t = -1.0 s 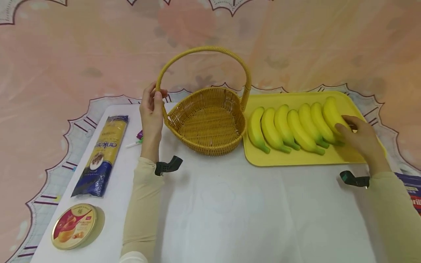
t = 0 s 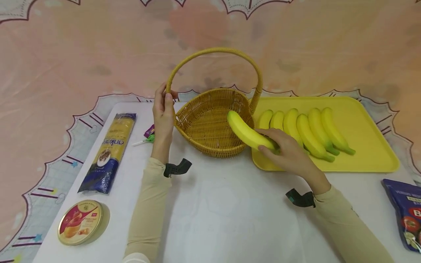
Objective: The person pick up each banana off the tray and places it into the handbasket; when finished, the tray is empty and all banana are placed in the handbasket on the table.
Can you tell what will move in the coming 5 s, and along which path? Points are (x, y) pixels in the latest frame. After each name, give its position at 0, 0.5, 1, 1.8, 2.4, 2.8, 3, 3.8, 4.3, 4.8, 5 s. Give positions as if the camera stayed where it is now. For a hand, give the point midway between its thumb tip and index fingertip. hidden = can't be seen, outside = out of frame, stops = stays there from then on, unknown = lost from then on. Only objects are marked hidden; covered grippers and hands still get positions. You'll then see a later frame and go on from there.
yellow banana: (248, 134) (212, 131) (202, 138) (206, 141) stops
yellow banana: (333, 131) (333, 131) (333, 131) (333, 131) (334, 130) (328, 128) (319, 130) (263, 142) (231, 130) (212, 132) (210, 132)
right hand: (253, 140) (215, 134) (206, 140) (305, 124) (331, 132) (328, 128) (319, 129) (268, 143) (235, 130) (213, 132) (213, 131)

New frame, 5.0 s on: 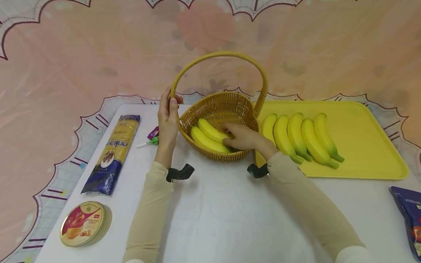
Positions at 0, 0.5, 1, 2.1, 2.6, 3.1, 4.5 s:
yellow banana: (324, 135) (324, 135) (324, 135) (308, 148) (270, 145) (237, 129) (226, 127)
right hand: (217, 133) (267, 126) (324, 133) (309, 151) (272, 148) (238, 128) (267, 122)

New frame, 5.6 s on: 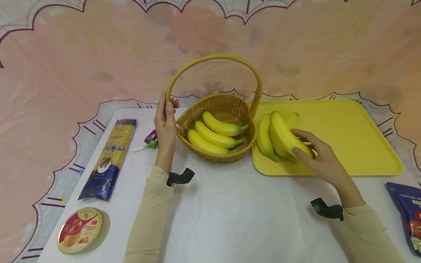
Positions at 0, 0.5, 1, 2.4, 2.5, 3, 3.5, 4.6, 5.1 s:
yellow banana: (287, 138) (233, 137) (203, 140) (207, 144) stops
yellow banana: (292, 121) (292, 121) (292, 121) (291, 131) (291, 131) (291, 135) (265, 140) (207, 130) (212, 133)
right hand: (287, 141) (233, 141) (202, 144) (288, 132) (288, 132) (291, 140) (270, 147) (211, 134) (243, 127)

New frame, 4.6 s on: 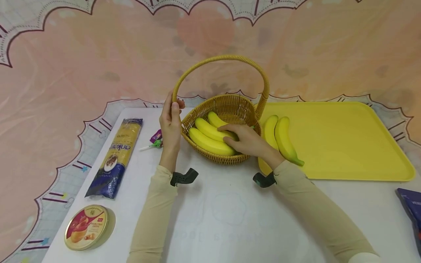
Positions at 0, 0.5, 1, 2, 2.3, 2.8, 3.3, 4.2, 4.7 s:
yellow banana: (284, 140) (284, 140) (283, 137) (262, 140) (237, 127) (220, 123) (225, 124) stops
yellow banana: (270, 133) (270, 133) (270, 133) (270, 133) (270, 133) (270, 133) (270, 133) (279, 137) (277, 127)
right hand: (216, 135) (248, 128) (278, 137) (268, 141) (241, 129) (222, 121) (238, 118) (279, 140) (289, 131)

